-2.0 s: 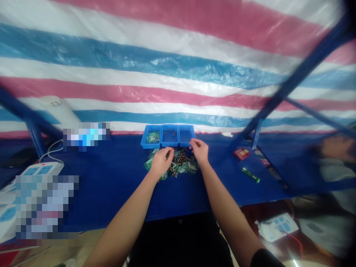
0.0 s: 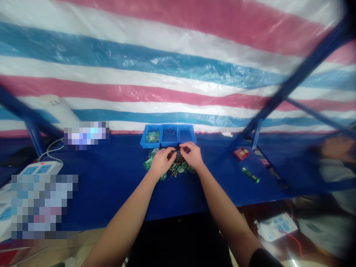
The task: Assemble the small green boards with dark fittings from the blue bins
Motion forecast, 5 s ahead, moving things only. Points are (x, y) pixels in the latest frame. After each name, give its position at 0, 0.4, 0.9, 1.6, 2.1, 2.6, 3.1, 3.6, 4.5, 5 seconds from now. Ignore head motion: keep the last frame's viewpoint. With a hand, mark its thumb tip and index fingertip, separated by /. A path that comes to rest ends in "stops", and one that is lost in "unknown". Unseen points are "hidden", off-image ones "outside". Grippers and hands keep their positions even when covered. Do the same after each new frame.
right hand: (183, 150)/(179, 147) (178, 152)/(176, 150) stops

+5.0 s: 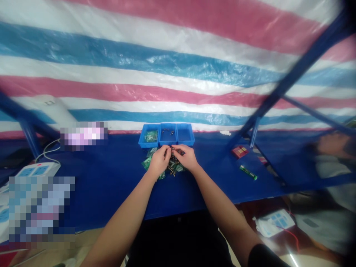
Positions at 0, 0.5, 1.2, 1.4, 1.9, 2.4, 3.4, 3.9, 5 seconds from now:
small dark fitting: (171, 148) (172, 148) (172, 148) (172, 148) (172, 149) (175, 141) hidden hidden hidden
right hand: (175, 152)/(172, 147) (174, 151)/(172, 147) (173, 152)/(172, 147) (174, 152)/(172, 147) (174, 152)/(172, 148) (178, 147)/(178, 138) (178, 153)/(175, 149) (179, 154)/(176, 150) (184, 145)/(183, 146)

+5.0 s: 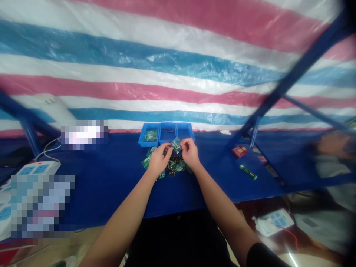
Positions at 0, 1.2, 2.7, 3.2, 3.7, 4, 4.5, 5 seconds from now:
left hand: (171, 149)/(171, 145) (168, 147)/(166, 140) (168, 148)/(168, 144) (168, 147)/(168, 145) (167, 147)/(168, 144) (168, 147)/(166, 143) (167, 147)/(164, 139) (167, 147)/(167, 146)
right hand: (184, 144)/(183, 145) (179, 144)/(180, 146) (177, 146)/(179, 143) (181, 143)/(179, 143) (178, 146)/(181, 142) (178, 145)/(179, 140) (177, 146)/(177, 146) (179, 145)/(178, 143)

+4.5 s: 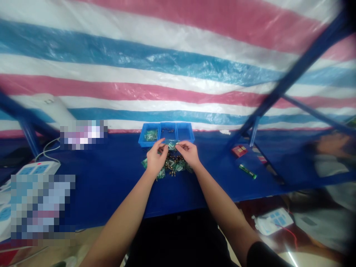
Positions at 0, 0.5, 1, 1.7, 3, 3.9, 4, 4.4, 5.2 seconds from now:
small green board in a clear bag: (172, 145) (172, 144) (172, 145) (173, 146) (172, 140) (172, 145) (173, 147) (171, 147) (152, 138)
left hand: (167, 148)/(164, 139) (167, 148)/(167, 146) (167, 148)/(167, 145) (169, 149)/(169, 144) (167, 148)/(167, 146) (166, 148)/(168, 145) (165, 147)/(168, 145) (168, 148)/(166, 140) (151, 141)/(153, 140)
right hand: (177, 147)/(177, 146) (179, 145)/(178, 143) (178, 146)/(177, 143) (178, 146)/(180, 138) (177, 147)/(180, 142) (181, 143)/(177, 142) stops

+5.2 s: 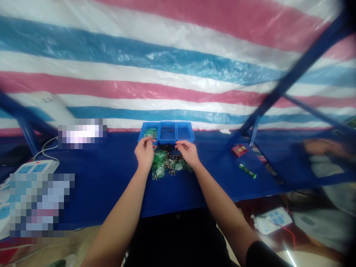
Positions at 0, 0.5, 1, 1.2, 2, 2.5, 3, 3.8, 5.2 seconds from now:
left hand: (150, 140)/(153, 139) (163, 146)/(165, 143) (165, 147)/(167, 145) (165, 147)/(168, 145) (166, 147)/(168, 145) (171, 149)/(172, 146) stops
right hand: (179, 145)/(176, 144) (178, 152)/(172, 148) (177, 152)/(172, 148) (177, 153)/(173, 149) (177, 149)/(174, 146) (175, 147)/(176, 142) stops

